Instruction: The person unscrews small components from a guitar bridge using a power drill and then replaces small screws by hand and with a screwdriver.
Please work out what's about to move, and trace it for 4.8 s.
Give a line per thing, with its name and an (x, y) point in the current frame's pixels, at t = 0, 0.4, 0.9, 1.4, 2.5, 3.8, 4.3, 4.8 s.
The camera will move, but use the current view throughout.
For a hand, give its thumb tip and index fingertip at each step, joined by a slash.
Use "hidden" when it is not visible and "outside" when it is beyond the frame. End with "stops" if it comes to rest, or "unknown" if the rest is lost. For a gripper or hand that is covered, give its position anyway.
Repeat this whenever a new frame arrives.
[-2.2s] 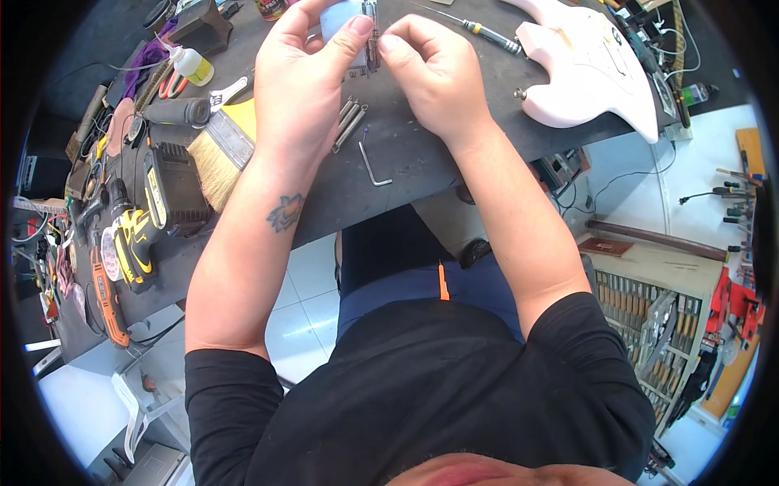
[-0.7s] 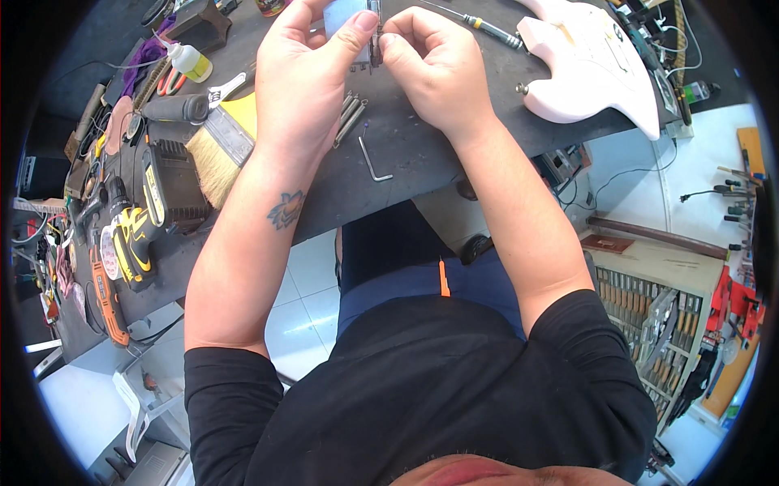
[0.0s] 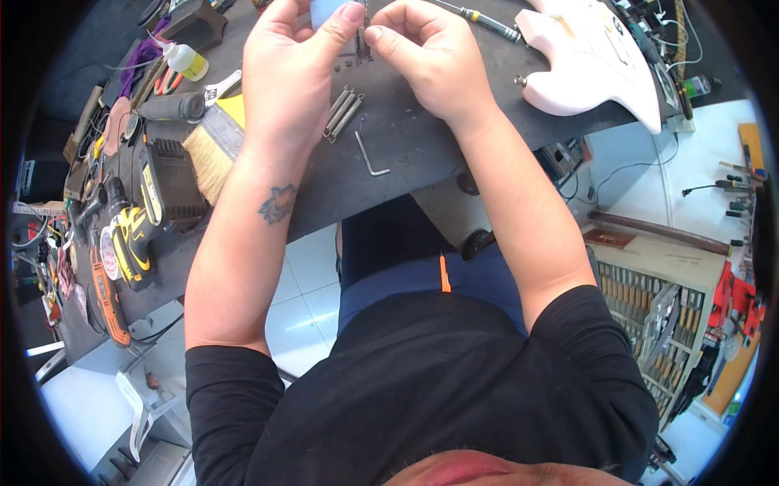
chrome guitar bridge with blue-grey block: (348, 19) (316, 17) (316, 17) (345, 24) (365, 28) (372, 44) (365, 44) (372, 42)
left hand: (354, 4)/outside outside outside outside (355, 17)/outside (363, 14)/outside (356, 12)/outside (364, 13)/outside
right hand: (370, 30)/(378, 40) (381, 53)/(374, 44) (379, 58)/(381, 53) (370, 32)/(375, 33) (386, 16)/(390, 21) (396, 7)/(390, 23) (389, 8)/(389, 22) (391, 13)/(392, 23)

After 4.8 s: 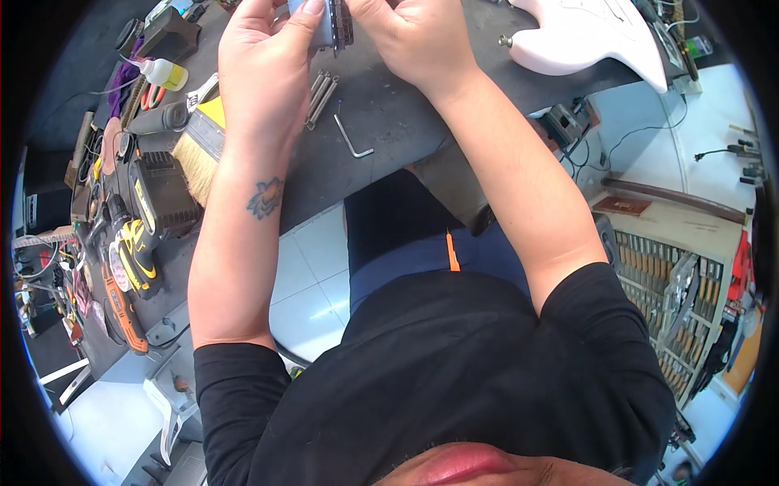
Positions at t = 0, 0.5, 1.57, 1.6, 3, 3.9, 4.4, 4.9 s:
chrome guitar bridge with blue-grey block: (332, 23) (336, 20) (304, 19) (292, 18) (318, 19) (324, 24) (331, 23) (321, 19)
small silver screw: hidden hidden (362, 8) (362, 8) (338, 15) (351, 13) (358, 12) hidden
left hand: outside outside outside outside outside outside (308, 1)/outside outside

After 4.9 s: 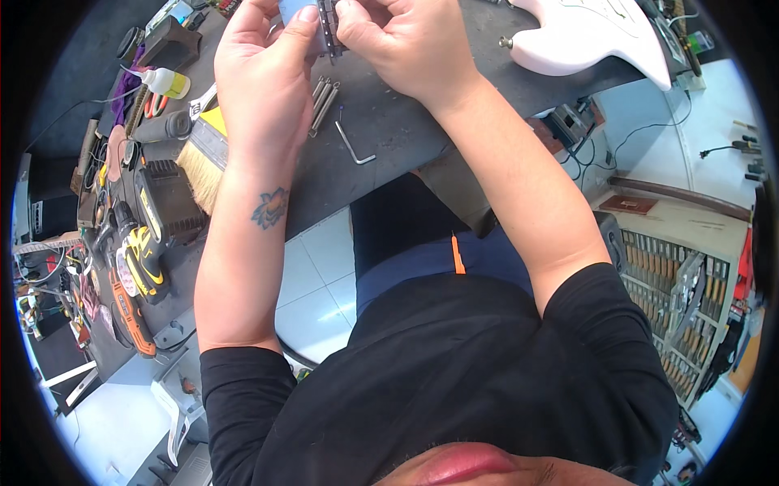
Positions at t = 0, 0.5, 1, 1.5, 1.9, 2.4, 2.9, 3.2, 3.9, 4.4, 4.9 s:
chrome guitar bridge with blue-grey block: (319, 26) (323, 25) (319, 27) (324, 28) (322, 29) (323, 30) (323, 31) (324, 29) (290, 27) (306, 13) (307, 17)
screwdriver with black and yellow handle: outside outside outside outside outside outside outside outside outside (466, 46) (462, 51)
right hand: (341, 5)/(355, 10) (342, 4)/(353, 7) (339, 15)/(350, 22) (347, 9)/(352, 17) (345, 15)/(355, 20) (341, 21)/(348, 17) (341, 17)/(346, 16) (340, 17)/(346, 18) outside (476, 60)/(462, 31) (473, 67)/(461, 36)

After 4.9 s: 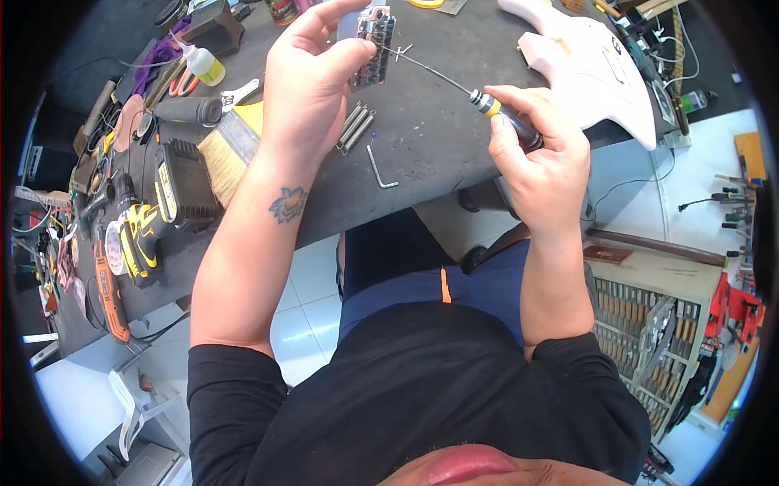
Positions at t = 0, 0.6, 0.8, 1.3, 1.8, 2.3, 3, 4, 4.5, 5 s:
chrome guitar bridge with blue-grey block: (371, 45) (373, 45) (365, 45) (383, 81) (383, 81) (377, 88) (389, 106) (403, 50) stops
screwdriver with black and yellow handle: (493, 107) (506, 112) (502, 110) (506, 108) (509, 99) (472, 62) (429, 96) stops
left hand: (370, 48)/outside (370, 53)/(367, 1) (364, 49)/outside (407, 63)/(422, 37) (399, 41)/(418, 36) (392, 44)/(413, 42) (394, 80)/(419, 68) (407, 62)/(400, 6) (414, 66)/(403, 8) (415, 65)/(400, 6)
right hand: (499, 121)/(495, 95) (510, 124)/(504, 100) (510, 121)/(504, 99) (513, 117)/(501, 98) (511, 105)/(503, 90) (479, 70)/(493, 60) (427, 69)/(420, 59) (422, 55)/(419, 55) stops

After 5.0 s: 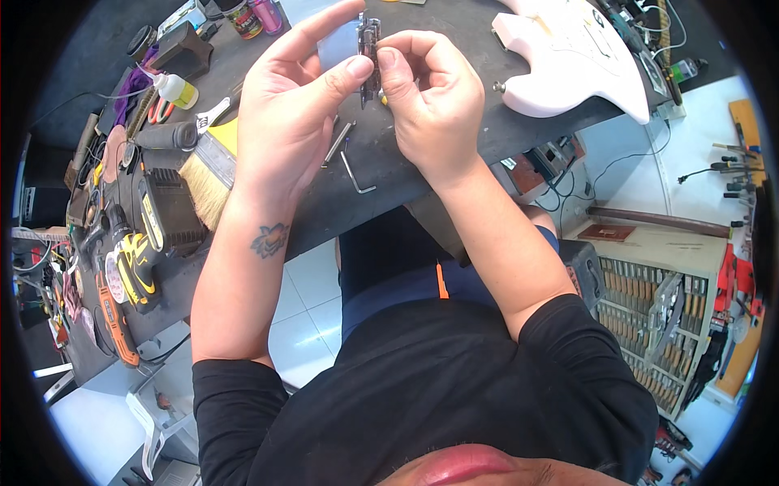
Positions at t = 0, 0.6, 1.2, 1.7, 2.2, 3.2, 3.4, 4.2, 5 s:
chrome guitar bridge with blue-grey block: (360, 52) (361, 54) (361, 53) (366, 59) (317, 56) (318, 49) (315, 48) (323, 36) (323, 45)
screwdriver with black and yellow handle: (385, 98) (385, 98) (385, 98) (385, 98) (385, 98) (439, 102) (441, 100) (453, 96) (454, 97)
left hand: (369, 66)/(350, 5) (370, 67)/(354, 5) (368, 68)/(355, 11) (376, 72)/(366, 17) (316, 45)/(311, 9) (321, 50)/(310, 5) (322, 52)/(311, 3) (341, 54)/outside (344, 53)/outside
right hand: (377, 56)/(382, 54) (377, 57)/(386, 58) (383, 64)/(387, 59) (384, 68)/(387, 65) (413, 84)/(427, 72) (447, 118)/(460, 102) (450, 114)/(460, 99) (468, 107)/(485, 75) (473, 111)/(497, 81)

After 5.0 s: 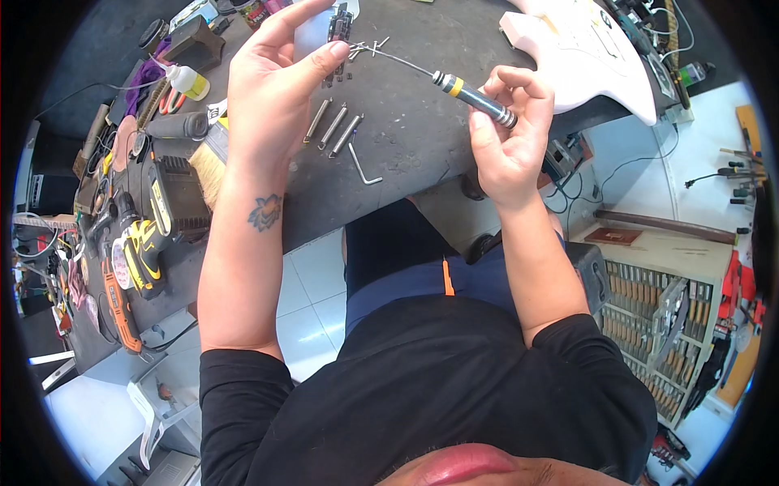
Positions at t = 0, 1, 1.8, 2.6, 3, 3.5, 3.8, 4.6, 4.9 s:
chrome guitar bridge with blue-grey block: (332, 39) (337, 40) (335, 47) (307, 47) (311, 47) stops
screwdriver with black and yellow handle: (456, 87) (469, 85) (430, 84) (400, 59) (402, 61) stops
left hand: (353, 47)/outside (359, 59)/outside (343, 70)/(345, 13) (321, 66)/(308, 14) (323, 67)/(314, 13) (331, 72)/(324, 17) (334, 73)/(326, 16) (338, 72)/(332, 16) (330, 67)/(323, 20)
right hand: (478, 105)/(502, 76) (498, 96)/(517, 69) (412, 88)/(423, 76) (365, 65)/(373, 53) (372, 61)/(374, 55) (378, 67)/(382, 59) stops

